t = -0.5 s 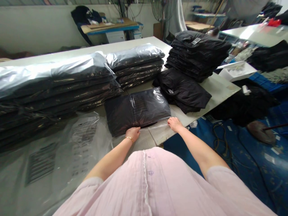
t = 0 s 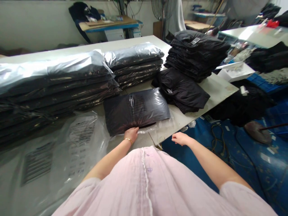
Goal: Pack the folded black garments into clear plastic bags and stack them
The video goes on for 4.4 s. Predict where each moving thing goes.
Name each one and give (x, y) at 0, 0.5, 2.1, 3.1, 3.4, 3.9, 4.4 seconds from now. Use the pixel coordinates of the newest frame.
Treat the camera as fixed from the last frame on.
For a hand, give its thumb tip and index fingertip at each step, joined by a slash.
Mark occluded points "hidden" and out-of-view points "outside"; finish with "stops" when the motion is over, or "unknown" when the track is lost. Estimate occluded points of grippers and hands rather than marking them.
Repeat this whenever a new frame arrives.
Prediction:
right hand: (173, 140)/(174, 142) (171, 128)/(172, 121) (174, 119)/(172, 117) (174, 120)/(173, 118) (175, 118)/(175, 119) (175, 116)/(175, 118) (172, 117)/(172, 115)

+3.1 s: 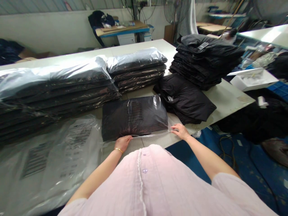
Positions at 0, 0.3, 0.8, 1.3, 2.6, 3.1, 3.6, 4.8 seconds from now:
thin adhesive backing strip: hidden hidden hidden hidden (131, 123) (110, 139) (110, 139) hidden
left hand: (132, 138)/(133, 138) (132, 136)/(132, 138) (131, 134)/(130, 137) (132, 131)/(130, 135) (136, 140)/(136, 142) (136, 137)/(136, 141) (136, 136)/(135, 140) (108, 154)/(112, 152)
right hand: (172, 131)/(172, 129) (173, 129)/(174, 130) (174, 126)/(174, 129) (170, 127)/(170, 125) (134, 121)/(135, 122) (143, 134)/(140, 127) (158, 129)/(157, 121) unknown

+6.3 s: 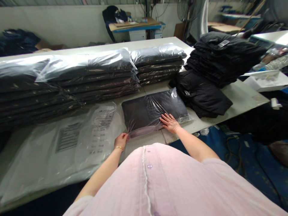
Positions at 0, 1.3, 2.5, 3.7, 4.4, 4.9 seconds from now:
thin adhesive backing strip: hidden (129, 115) (98, 126) hidden hidden hidden
left hand: (127, 135)/(128, 136) (127, 135)/(128, 137) (91, 130)/(96, 128) (138, 129)/(132, 120) (137, 128)/(132, 120) (137, 135)/(134, 128)
right hand: (163, 126)/(160, 119) (140, 108)/(138, 106) (146, 129)/(143, 120) (174, 120)/(171, 113) (180, 117)/(178, 111) (180, 124)/(178, 118)

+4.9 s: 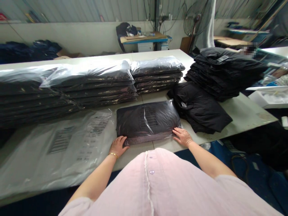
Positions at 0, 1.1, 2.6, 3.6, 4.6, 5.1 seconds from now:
black garment in clear plastic bag: (148, 122) (147, 112) (145, 124) (144, 124) (147, 125) (147, 125)
right hand: (174, 137)/(173, 131) (184, 96)/(182, 94) (152, 110)/(150, 110) (151, 110)/(151, 110) unknown

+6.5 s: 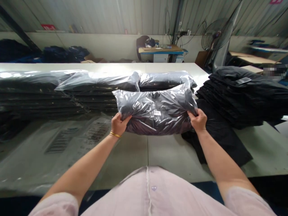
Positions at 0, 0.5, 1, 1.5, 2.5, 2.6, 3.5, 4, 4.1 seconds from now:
black garment in clear plastic bag: (157, 112) (165, 61) (161, 74) (162, 75) (164, 77) stops
folded black garment: (219, 138) (219, 138) (219, 138) (219, 138) (211, 129) stops
left hand: (131, 116)/(127, 116) (141, 61)/(135, 61) (143, 77)/(138, 74) (146, 83)/(143, 73) (150, 147)/(152, 139) (150, 149)/(151, 141) (144, 157)/(148, 147) (139, 159)/(142, 153) (138, 159)/(141, 153)
right hand: (188, 111)/(190, 111) (193, 60)/(197, 60) (182, 77)/(185, 75) (186, 81)/(189, 77) (199, 139)/(199, 132) (202, 138)/(200, 132) (207, 138)/(204, 137) stops

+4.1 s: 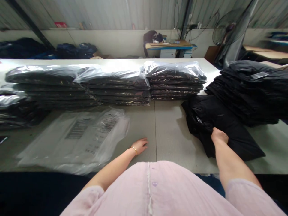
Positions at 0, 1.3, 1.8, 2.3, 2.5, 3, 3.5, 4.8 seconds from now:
folded black garment: (220, 125) (158, 131) (161, 133) (164, 133) (165, 134) (171, 133) stops
left hand: (146, 148)/(148, 143) (128, 139)/(127, 142) (134, 127)/(130, 121) (136, 133)/(135, 127) (125, 133)/(127, 127) (97, 136)/(98, 129) (63, 143)/(66, 135) (31, 158)/(30, 158)
right hand: (214, 133)/(212, 132) (155, 150)/(154, 149) (172, 141)/(178, 134) (173, 139)/(175, 129) (150, 134)/(150, 125) (120, 133)/(117, 124) (84, 139)/(84, 129) (46, 157)/(49, 145)

